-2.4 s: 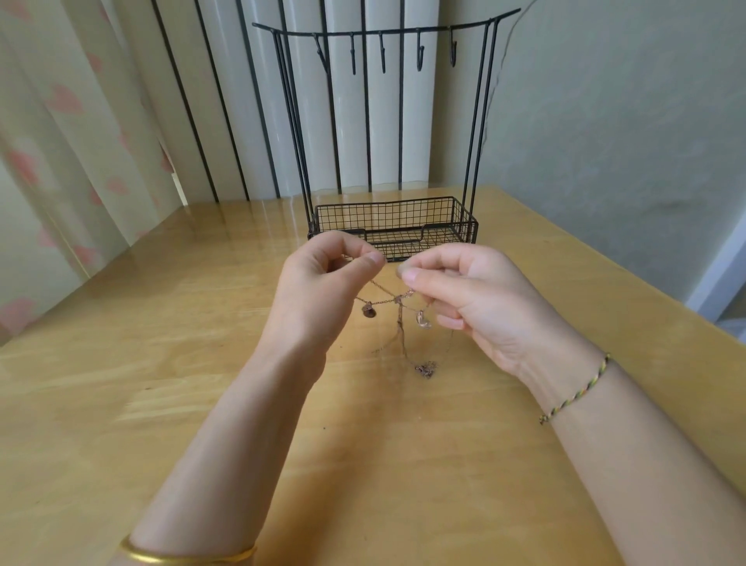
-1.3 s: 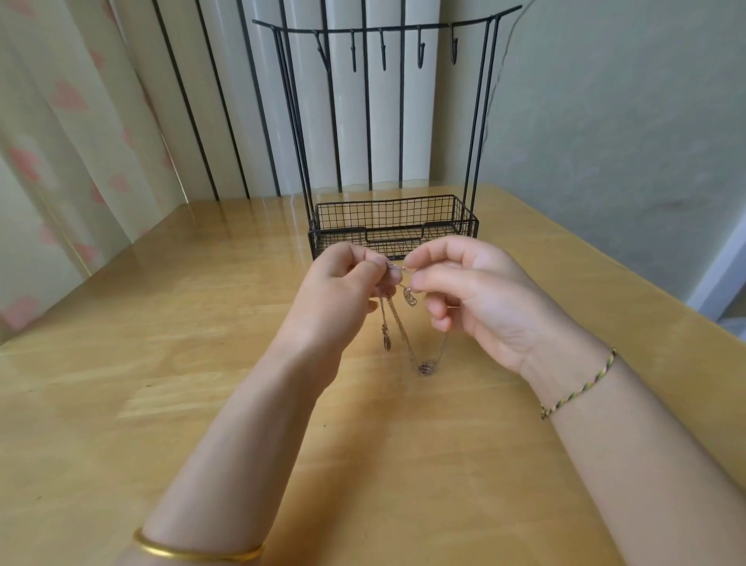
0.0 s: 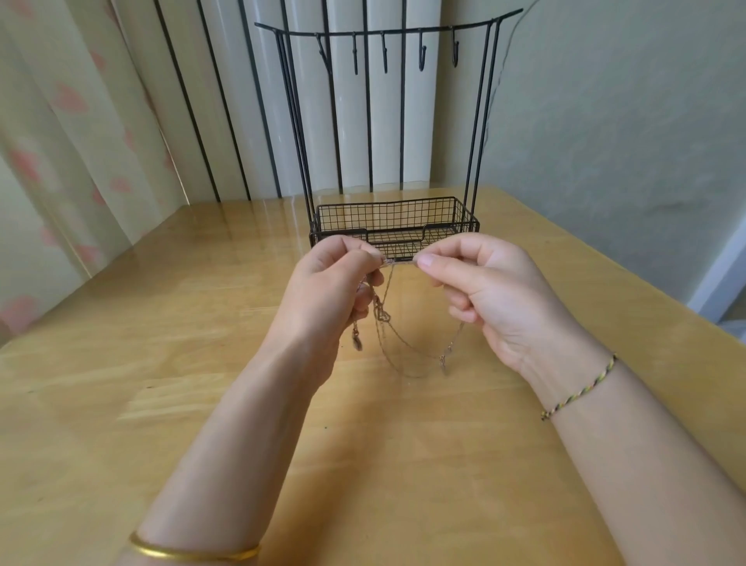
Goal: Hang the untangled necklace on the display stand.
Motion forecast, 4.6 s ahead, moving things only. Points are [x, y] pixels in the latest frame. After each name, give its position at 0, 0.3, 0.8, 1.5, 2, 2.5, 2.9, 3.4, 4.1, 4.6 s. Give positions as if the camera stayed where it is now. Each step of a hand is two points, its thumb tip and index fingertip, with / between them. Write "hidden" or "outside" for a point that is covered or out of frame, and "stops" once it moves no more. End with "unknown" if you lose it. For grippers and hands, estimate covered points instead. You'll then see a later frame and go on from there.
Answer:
tangled thin chain necklaces with pendants: [388, 315] [387, 318] [388, 316] [384, 322] [386, 321] [398, 316] [404, 305] [421, 309] [394, 304] [377, 291]
left hand: [379, 256]/[380, 260] [379, 256]/[383, 262] [372, 254]/[380, 259] [375, 252]/[382, 255] [370, 252]/[376, 252] [382, 252]/[393, 262] [381, 254]/[392, 262] [401, 296]/[414, 280] [345, 298]/[351, 288] [320, 270]/[318, 264]
right hand: [416, 262]/[416, 266] [415, 270]/[417, 273] [416, 259]/[420, 263] [389, 296]/[385, 287] [394, 279]/[396, 282] [434, 249]/[427, 248] [453, 245]/[458, 254] [451, 228]/[455, 234] [468, 249]/[468, 253] [467, 258]/[469, 270]

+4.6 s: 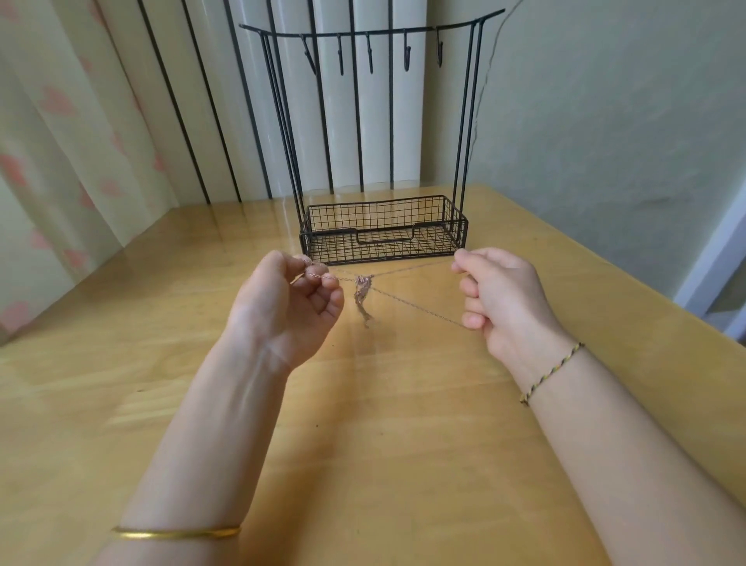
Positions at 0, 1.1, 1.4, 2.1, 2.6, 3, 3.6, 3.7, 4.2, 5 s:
tangled thin chain necklaces with pendants: [366, 289] [354, 338] [350, 322] [391, 318] [386, 315] [395, 305] [397, 310] [400, 317] [400, 310] [394, 335]
left hand: [309, 270]/[306, 264] [340, 228]/[336, 231] [317, 226]/[311, 225] [393, 279]/[393, 282] [380, 272]/[376, 281] [360, 265]/[356, 274] [360, 287]/[390, 286] [398, 281]/[401, 293] [381, 267]/[379, 274] [356, 265]/[358, 266]
right hand: [454, 255]/[456, 267] [355, 336]/[349, 323] [345, 327]/[345, 325] [387, 286]/[386, 278] [386, 276]/[386, 274] [422, 262]/[420, 263] [409, 262]/[413, 260] [404, 264]/[408, 262] [399, 269]/[398, 271] [412, 256]/[414, 252]

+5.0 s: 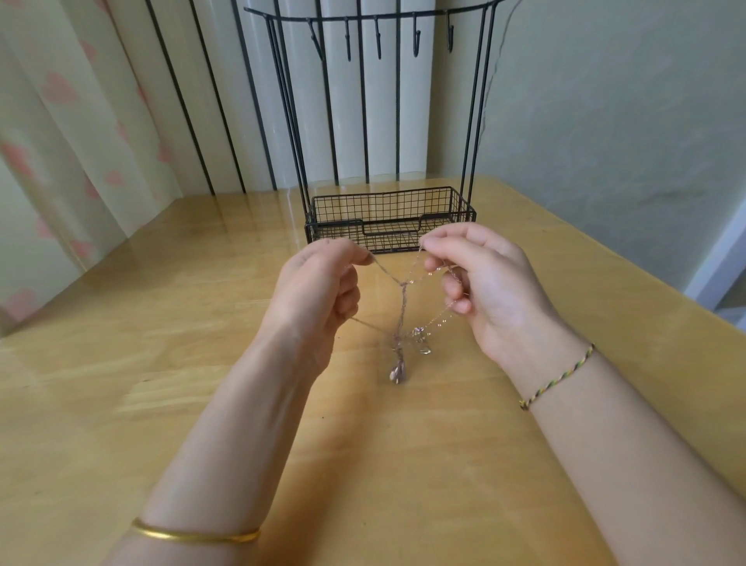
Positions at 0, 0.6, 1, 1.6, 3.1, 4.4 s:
tangled thin chain necklaces with pendants: [402, 327] [397, 314] [389, 285] [433, 255] [401, 315] [383, 285]
left hand: [363, 256]/[366, 257] [336, 238]/[337, 242] [301, 209]/[306, 220] [313, 257]/[318, 264] [394, 312]/[403, 294] [367, 242]/[372, 245]
right hand: [420, 247]/[423, 243] [452, 228]/[457, 230] [463, 288]/[438, 265] [507, 217]/[466, 240] [509, 199]/[481, 188] [404, 269]/[403, 264]

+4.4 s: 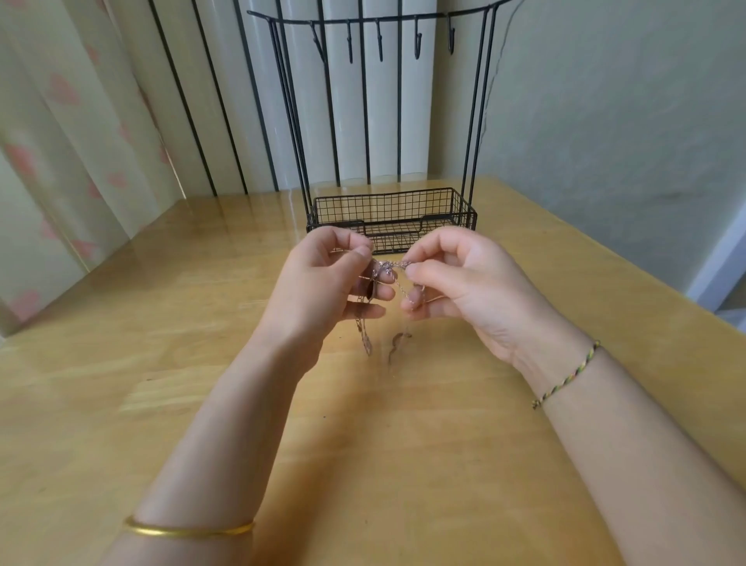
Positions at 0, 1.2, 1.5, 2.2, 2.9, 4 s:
tangled thin chain necklaces with pendants: [385, 286] [419, 303] [410, 282] [413, 302] [389, 289] [385, 293]
left hand: [368, 243]/[373, 246] [287, 232]/[295, 230] [229, 230]/[234, 223] [410, 274]/[430, 281] [367, 260]/[375, 265] [352, 233]/[363, 247]
right hand: [405, 270]/[404, 265] [449, 258]/[437, 260] [427, 280]/[438, 292] [415, 260]/[410, 269] [411, 268]/[407, 265] [417, 248]/[412, 257]

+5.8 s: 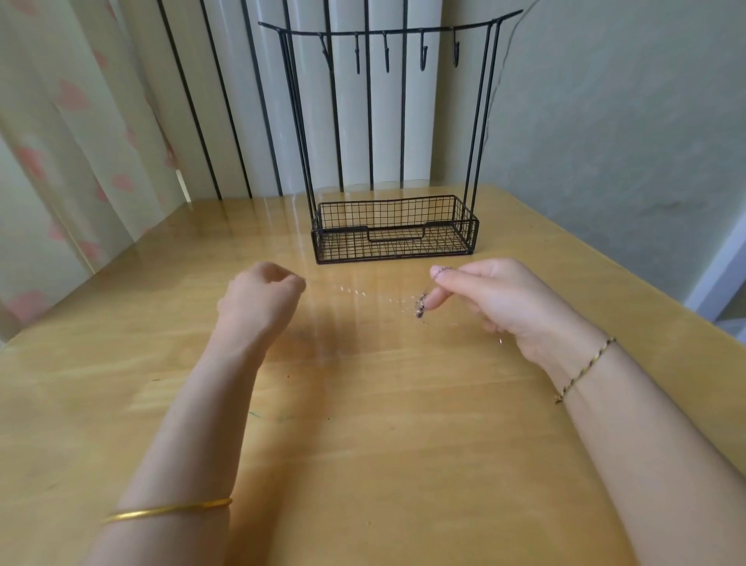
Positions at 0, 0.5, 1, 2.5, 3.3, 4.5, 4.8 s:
tangled thin chain necklaces with pendants: [414, 303] [400, 294] [378, 294] [398, 298] [410, 294] [406, 295] [414, 290]
left hand: [307, 274]/[308, 276] [411, 315]/[425, 298] [370, 257]/[387, 260] [395, 251]/[422, 237] [403, 265]/[402, 272] [401, 275]/[413, 263] [436, 292]/[417, 270]
right hand: [430, 267]/[426, 304] [412, 257]/[407, 299] [425, 258]/[420, 293] [403, 263]/[393, 268] [412, 245]/[409, 251] [417, 245]/[421, 246] [420, 244]/[424, 248]

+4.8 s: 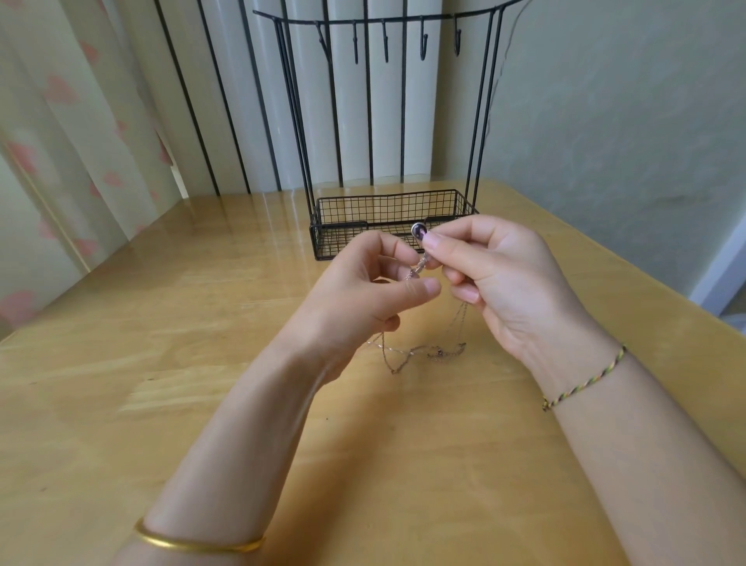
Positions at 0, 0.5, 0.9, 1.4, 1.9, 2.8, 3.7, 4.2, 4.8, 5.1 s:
tangled thin chain necklaces with pendants: [415, 286] [414, 287] [418, 288] [418, 290] [423, 291] [410, 290] [399, 292] [396, 301] [391, 255] [426, 245]
left hand: [437, 289]/[417, 266] [406, 256]/[409, 269] [386, 243]/[392, 263] [405, 276]/[405, 268] [421, 256]/[425, 251] [385, 253]/[386, 256] [341, 249]/[347, 245] [340, 253]/[350, 242] [400, 177]/[389, 159] [387, 53]/outside
right hand: [420, 239]/[425, 243] [422, 239]/[428, 238] [424, 240]/[427, 241] [423, 237]/[420, 238] [427, 230]/[430, 234] [429, 231]/[424, 237] [455, 222]/[457, 224] [448, 204]/[453, 210] [467, 61]/[465, 70] [504, 51]/[492, 60]

